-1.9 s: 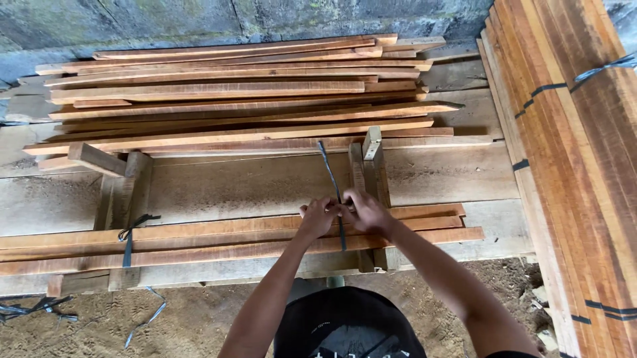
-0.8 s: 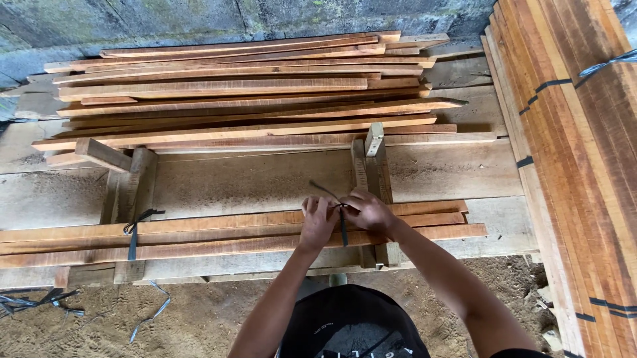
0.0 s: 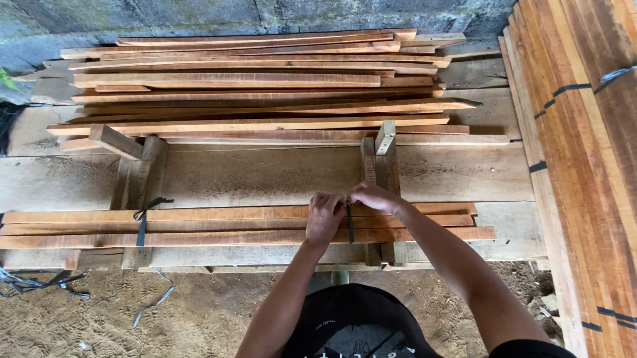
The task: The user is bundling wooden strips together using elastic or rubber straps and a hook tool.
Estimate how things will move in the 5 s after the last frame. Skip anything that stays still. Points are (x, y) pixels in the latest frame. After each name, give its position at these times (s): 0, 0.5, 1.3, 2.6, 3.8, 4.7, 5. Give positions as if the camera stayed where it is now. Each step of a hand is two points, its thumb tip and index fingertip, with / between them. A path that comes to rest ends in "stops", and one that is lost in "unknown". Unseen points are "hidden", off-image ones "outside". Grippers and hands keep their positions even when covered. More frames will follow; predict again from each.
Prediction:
bundle of wooden strips: (246, 226) (246, 226) (246, 226) (246, 226) (249, 227) (253, 213) (246, 202)
left hand: (344, 206)/(341, 202) (349, 204)/(345, 205) (346, 208)/(345, 210) (322, 201)/(325, 201) (185, 253)/(171, 211) (188, 214)/(188, 194) (179, 203)/(170, 183)
right hand: (351, 196)/(355, 206) (349, 196)/(351, 205) (347, 190)/(353, 188) (337, 185)/(341, 182) (305, 250)/(313, 208) (300, 223)/(318, 198) (310, 201)/(322, 176)

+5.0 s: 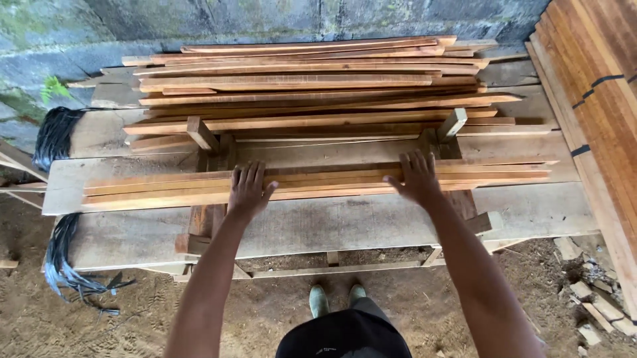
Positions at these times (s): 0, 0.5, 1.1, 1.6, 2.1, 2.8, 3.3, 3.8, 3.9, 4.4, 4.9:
left hand: (274, 179)/(264, 160) (319, 190)/(321, 158) (293, 191)/(285, 163) (292, 192)/(284, 163) (302, 191)/(285, 164) (389, 190)/(374, 161) (407, 188)/(392, 163) (417, 188)/(411, 161) stops
right hand: (389, 175)/(402, 151) (336, 188)/(329, 156) (374, 186)/(378, 159) (372, 187)/(376, 159) (374, 186)/(379, 161) (448, 185)/(441, 153) (486, 184)/(487, 157) (489, 184)/(487, 155) (489, 184)/(487, 153) (487, 184)/(489, 153) (464, 191)/(465, 158)

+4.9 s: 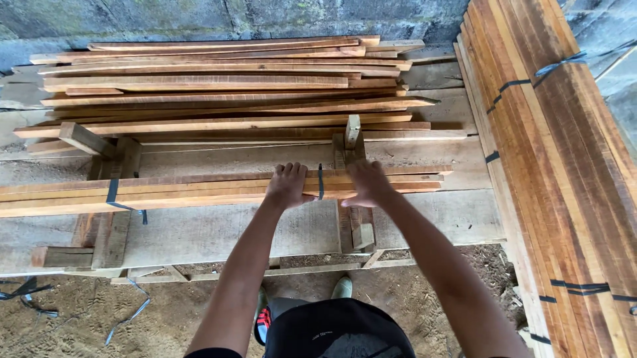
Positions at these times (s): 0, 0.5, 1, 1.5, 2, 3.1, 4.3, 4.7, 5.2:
bundle of wooden strips: (211, 189) (210, 190) (206, 186) (218, 185) (216, 183) (212, 184) (171, 199) (166, 202) (165, 205)
black tie strap: (320, 182) (318, 181) (317, 180) (317, 179) (314, 178) (305, 179) (210, 200) (200, 204) (199, 207)
left hand: (310, 199)/(303, 172) (295, 201)/(290, 169) (215, 201)/(200, 170) (221, 199)/(204, 169) (222, 197)/(205, 167) (209, 197)/(206, 166) (62, 214)/(33, 185) (59, 214)/(35, 184) (35, 198)/(34, 188)
right hand: (348, 205)/(351, 171) (318, 201)/(320, 171) (279, 207)/(282, 164) (247, 197)/(250, 170) (243, 197)/(249, 170) (225, 201)/(237, 174) (107, 212)/(117, 185) (106, 211)/(114, 186) (103, 214)/(119, 185)

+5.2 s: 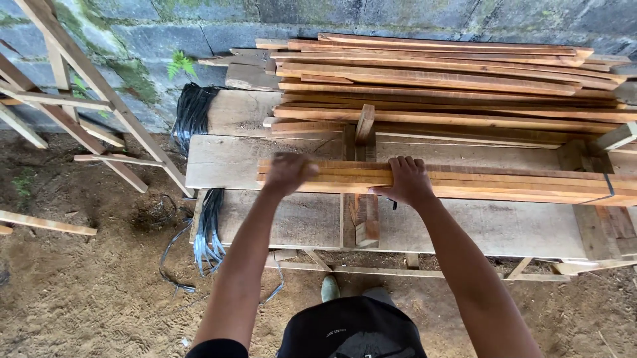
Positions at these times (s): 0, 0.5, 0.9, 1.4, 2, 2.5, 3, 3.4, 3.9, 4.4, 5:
bundle of wooden strips: (493, 185) (485, 181) (478, 180) (477, 182) (475, 178) (475, 177) (486, 179) (493, 182) (496, 180) (482, 177) (480, 175)
black tie strap: (609, 185) (590, 182) hidden hidden hidden hidden (601, 180) (613, 183) (615, 183) (604, 178) (606, 176)
left hand: (317, 172)/(306, 163) (253, 160)/(259, 155) (247, 167)/(256, 159) (248, 169)/(256, 162) (252, 171)/(251, 158) (250, 158)/(252, 153) (326, 166)/(312, 155) (351, 186)/(339, 159) (402, 193)/(398, 159) (446, 193)/(447, 161) (448, 190)/(448, 160)
right hand: (375, 193)/(392, 165) (315, 192)/(330, 160) (294, 187)/(310, 160) (294, 187)/(309, 160) (283, 183)/(307, 157) (286, 182)/(305, 155) (351, 188)/(354, 154) (360, 189)/(373, 161) (439, 193)/(440, 161) (469, 192)/(480, 167) (472, 190)/(480, 164)

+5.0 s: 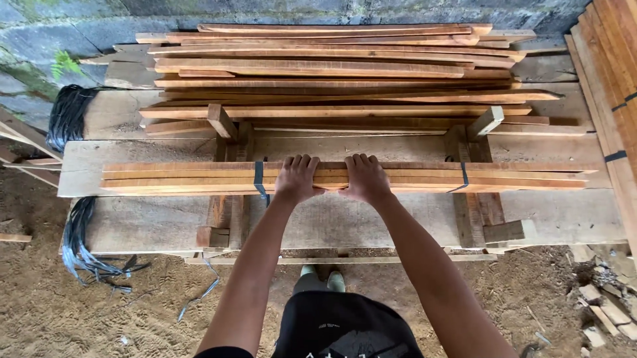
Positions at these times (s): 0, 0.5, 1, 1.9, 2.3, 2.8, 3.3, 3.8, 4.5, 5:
bundle of wooden strips: (348, 177) (351, 175) (349, 175) (354, 185) (352, 183) (352, 170) (353, 172) (350, 171) (352, 164) (352, 147)
black tie strap: (464, 175) (461, 173) (463, 175) (468, 187) (467, 179) (459, 177) (460, 177) (458, 176) (462, 165) (469, 137)
left hand: (319, 193)/(314, 162) (318, 193)/(315, 161) (319, 193)/(313, 163) (322, 199)/(314, 170) (326, 193)/(315, 164) (328, 170)/(322, 149) (317, 194)/(322, 158) (291, 188)/(304, 155) (285, 184)/(301, 148) (285, 156)/(291, 135)
right hand: (343, 192)/(349, 165) (343, 190)/(346, 162) (388, 193)/(397, 163) (393, 203)/(406, 176) (395, 192)/(404, 165) (384, 170)/(397, 148) (398, 195)/(397, 156) (414, 193)/(410, 154) (422, 184)/(411, 149) (426, 155)/(429, 132)

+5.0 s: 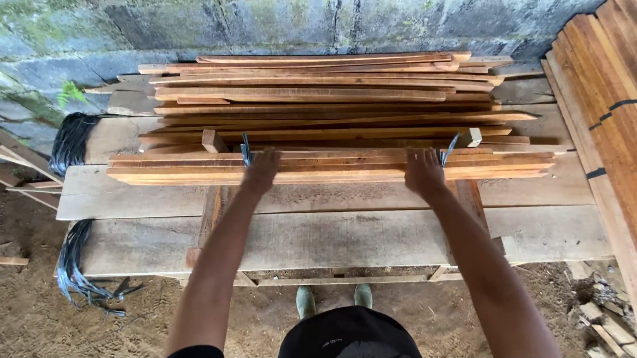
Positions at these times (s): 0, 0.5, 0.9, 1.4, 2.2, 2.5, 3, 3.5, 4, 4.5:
bundle of wooden strips: (335, 166) (332, 162) (332, 165) (332, 163) (328, 162) (328, 163) (328, 168) (329, 185) (331, 196) (338, 185)
black tie strap: (446, 155) (438, 160) (438, 162) (437, 158) (434, 158) (435, 160) (435, 164) (442, 180) (445, 182) (442, 177)
left hand: (272, 176)/(277, 156) (322, 175)/(330, 152) (290, 178)/(292, 149) (309, 177)/(291, 149) (305, 177)/(294, 146) (305, 177)/(289, 155) (307, 181)/(288, 161) (306, 198)/(286, 177) (308, 207)/(288, 186) (303, 184)/(292, 162)
right hand: (407, 172)/(409, 150) (349, 183)/(337, 153) (382, 177)/(387, 145) (369, 177)/(387, 153) (367, 175)/(376, 142) (367, 175)/(380, 151) (367, 181)/(384, 160) (371, 199)/(388, 177) (372, 205)/(389, 184) (379, 183)/(387, 160)

